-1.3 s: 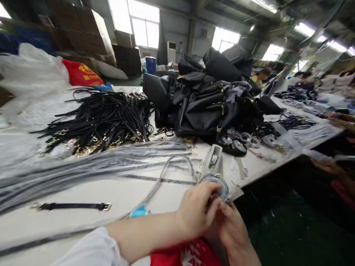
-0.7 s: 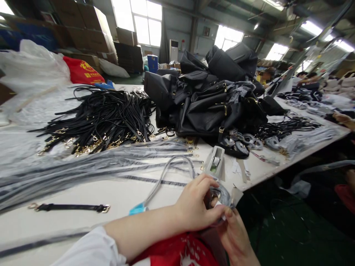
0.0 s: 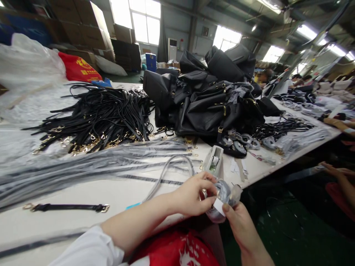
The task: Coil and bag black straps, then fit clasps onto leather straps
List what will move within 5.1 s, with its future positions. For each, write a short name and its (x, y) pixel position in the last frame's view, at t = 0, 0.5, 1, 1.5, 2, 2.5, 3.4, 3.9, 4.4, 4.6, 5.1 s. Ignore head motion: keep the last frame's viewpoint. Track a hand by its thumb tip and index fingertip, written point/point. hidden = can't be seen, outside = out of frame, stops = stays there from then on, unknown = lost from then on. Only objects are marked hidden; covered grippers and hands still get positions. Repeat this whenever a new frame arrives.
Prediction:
black strap in clear plastic sleeve: (223, 199) (223, 200) (220, 186) (221, 182) (233, 181) (214, 200) (257, 157) stops
black strap in clear plastic sleeve: (157, 183) (157, 183) (157, 183) (157, 183) (157, 183) (157, 183) (157, 183) (198, 196) (235, 214) (243, 204) (244, 239)
left hand: (214, 203)/(220, 201) (217, 204)/(210, 206) (211, 197)/(210, 202) (217, 205)/(219, 191) (223, 227)/(232, 213) (199, 195)/(208, 194) (176, 174)/(176, 164) (190, 224)/(191, 221) (224, 185)/(230, 198) (221, 174)/(225, 185) (246, 241)/(239, 259)
right hand: (222, 204)/(211, 199) (218, 201)/(211, 199) (214, 196)/(211, 202) (222, 196)/(213, 185) (231, 196)/(222, 185) (215, 210)/(210, 202) (235, 185)/(232, 181) (211, 198)/(202, 195) unknown

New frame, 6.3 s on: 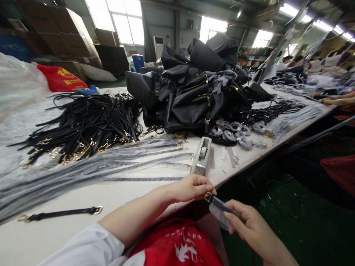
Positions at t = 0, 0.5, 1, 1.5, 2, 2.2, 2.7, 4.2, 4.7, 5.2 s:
black strap in clear plastic sleeve: (221, 211) (214, 211) (212, 205) (213, 205) (212, 199) (209, 196) (210, 193) (226, 195) (208, 190) (227, 199)
left hand: (218, 189)/(216, 199) (221, 201)/(205, 211) (208, 175)/(206, 197) (210, 197)/(213, 202) (206, 202)/(208, 204) (210, 195)/(206, 201) (210, 184)/(207, 198) (219, 192)/(214, 216) (203, 167)/(228, 190) (220, 201)/(208, 214)
right hand: (223, 212)/(221, 220) (216, 213)/(215, 220) (216, 209)/(215, 214) (217, 206)/(217, 218) (216, 196)/(218, 212) (213, 194)/(216, 210) (214, 199)/(213, 203) (253, 199)/(252, 187) (212, 203)/(210, 212) (253, 204)/(249, 195)

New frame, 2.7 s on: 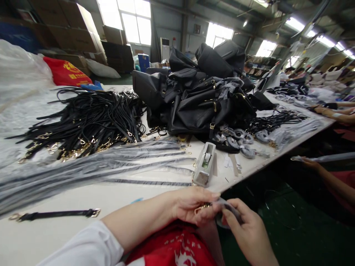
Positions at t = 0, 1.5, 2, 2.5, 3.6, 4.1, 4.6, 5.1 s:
black strap in clear plastic sleeve: (226, 210) (243, 204) (223, 199) (242, 210) (204, 176) (229, 210) (244, 228) (226, 217)
left hand: (219, 195)/(216, 210) (230, 205)/(222, 229) (215, 178)/(240, 204) (231, 216)/(215, 227) (201, 171)/(215, 173) (242, 242)/(221, 221) (248, 244)/(222, 248) (220, 192)/(230, 238)
right hand: (221, 211)/(219, 214) (263, 213)/(260, 200) (218, 215)/(215, 224) (261, 219)/(256, 208) unknown

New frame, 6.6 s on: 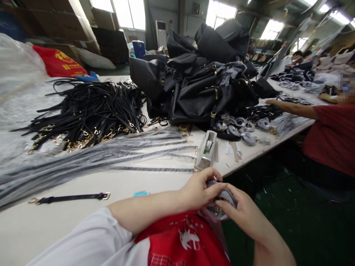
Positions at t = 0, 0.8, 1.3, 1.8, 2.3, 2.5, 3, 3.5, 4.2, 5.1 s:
black strap in clear plastic sleeve: (221, 201) (201, 222) (200, 220) (195, 220) (198, 216) (199, 219) (196, 222) (200, 225) (197, 221) (193, 210)
white paper strip: hidden hidden hidden (226, 147) (222, 216) (214, 218) (211, 211) (207, 203) (202, 199) (199, 196)
left hand: (226, 185)/(221, 184) (203, 209)/(209, 218) (200, 204)/(206, 211) (200, 197)/(205, 208) (204, 192)/(208, 207) (204, 193)/(208, 206) (202, 203)/(206, 212) (205, 207)/(199, 215) (201, 202)/(198, 208) (199, 199)/(202, 196)
right hand: (216, 198)/(213, 194) (213, 156)/(217, 155) (216, 157)/(219, 156) (221, 152)/(223, 152) (227, 212)/(237, 224) (216, 215)/(226, 226) (212, 205)/(219, 216) (201, 200)/(201, 211) (205, 197)/(200, 203) (204, 217)/(196, 192)

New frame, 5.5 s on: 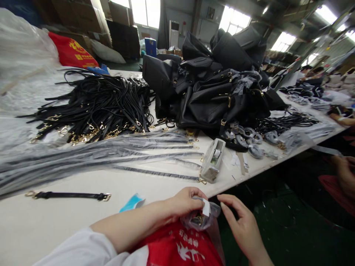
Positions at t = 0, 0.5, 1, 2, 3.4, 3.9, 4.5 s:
black strap in clear plastic sleeve: (201, 216) (198, 225) (200, 224) (203, 195) (204, 188) (206, 189) (216, 195)
white paper strip: (206, 208) (203, 215) (205, 217) (207, 194) (206, 187) (207, 187) (215, 198)
left hand: (205, 208)/(207, 203) (199, 215)/(204, 210) (201, 217)/(207, 211) (206, 197)/(206, 188) (209, 182)/(205, 182) (208, 178)/(207, 182) (218, 195)/(218, 194)
right hand: (222, 205)/(218, 201) (218, 172)/(218, 168) (219, 172)/(219, 177) (207, 203)/(208, 212) (205, 197)/(204, 205) (206, 196)/(203, 201) (206, 198)/(206, 207)

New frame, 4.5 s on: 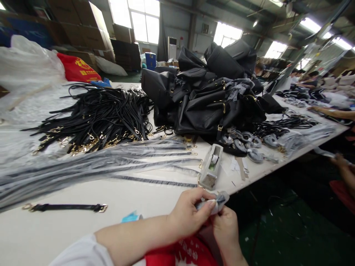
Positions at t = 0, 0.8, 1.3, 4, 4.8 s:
black strap in clear plastic sleeve: (214, 203) (202, 217) (243, 144) stops
white paper strip: (211, 206) (204, 204) hidden hidden hidden
black strap in clear plastic sleeve: (155, 182) (155, 182) (155, 182) (217, 211) (220, 249)
left hand: (214, 202)/(215, 201) (205, 195)/(205, 195) (193, 189)/(197, 193) (229, 246)/(223, 242) (224, 207)/(225, 216)
right hand: (203, 206)/(203, 216) (209, 221)/(204, 213) (252, 162)/(252, 159) (227, 209)/(217, 202) (232, 252)/(220, 258)

